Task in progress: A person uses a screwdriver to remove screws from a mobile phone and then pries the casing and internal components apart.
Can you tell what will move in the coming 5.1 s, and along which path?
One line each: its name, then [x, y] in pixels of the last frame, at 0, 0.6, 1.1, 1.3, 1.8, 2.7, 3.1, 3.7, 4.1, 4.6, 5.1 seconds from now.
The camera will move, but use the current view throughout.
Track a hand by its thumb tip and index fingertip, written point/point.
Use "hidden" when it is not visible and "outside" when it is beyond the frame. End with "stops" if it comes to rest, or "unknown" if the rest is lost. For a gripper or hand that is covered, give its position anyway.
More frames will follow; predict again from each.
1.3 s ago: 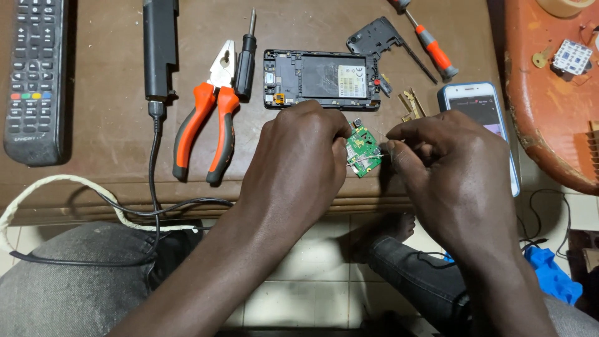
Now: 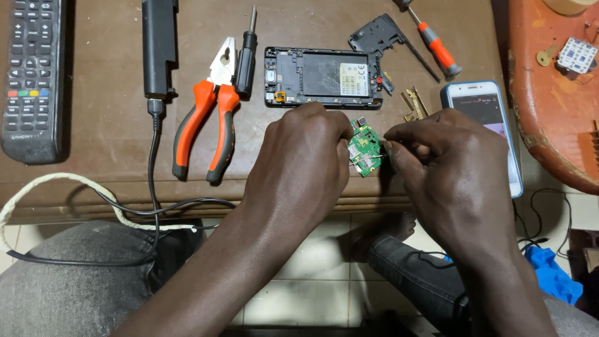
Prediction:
left hand: [339, 144]/[346, 138] [339, 143]/[347, 138] [338, 144]/[347, 139] [337, 145]/[347, 140] [339, 144]/[348, 138] [340, 143]/[350, 135] [339, 143]/[351, 135] [337, 144]/[349, 140] [338, 143]/[349, 142] [336, 142]/[348, 143] [329, 151]/[341, 152]

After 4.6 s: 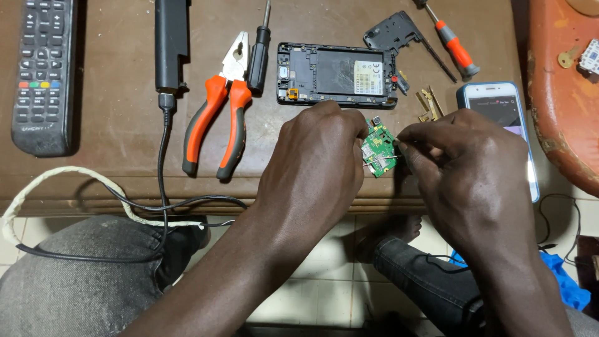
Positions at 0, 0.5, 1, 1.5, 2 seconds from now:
green circuit board: [379, 150] [379, 150] [379, 150] [376, 149] [405, 132]
thin pale wire: [385, 157] [384, 158] [381, 156] [375, 172] [375, 177]
left hand: [350, 141]/[361, 143] [342, 150]/[354, 152] [338, 135]/[354, 116] [332, 149]/[354, 137] [372, 136]/[371, 114]
right hand: [406, 153]/[398, 140] [405, 147]/[403, 138] [417, 145]/[414, 151] [401, 151]/[406, 155] [442, 120]/[451, 121]

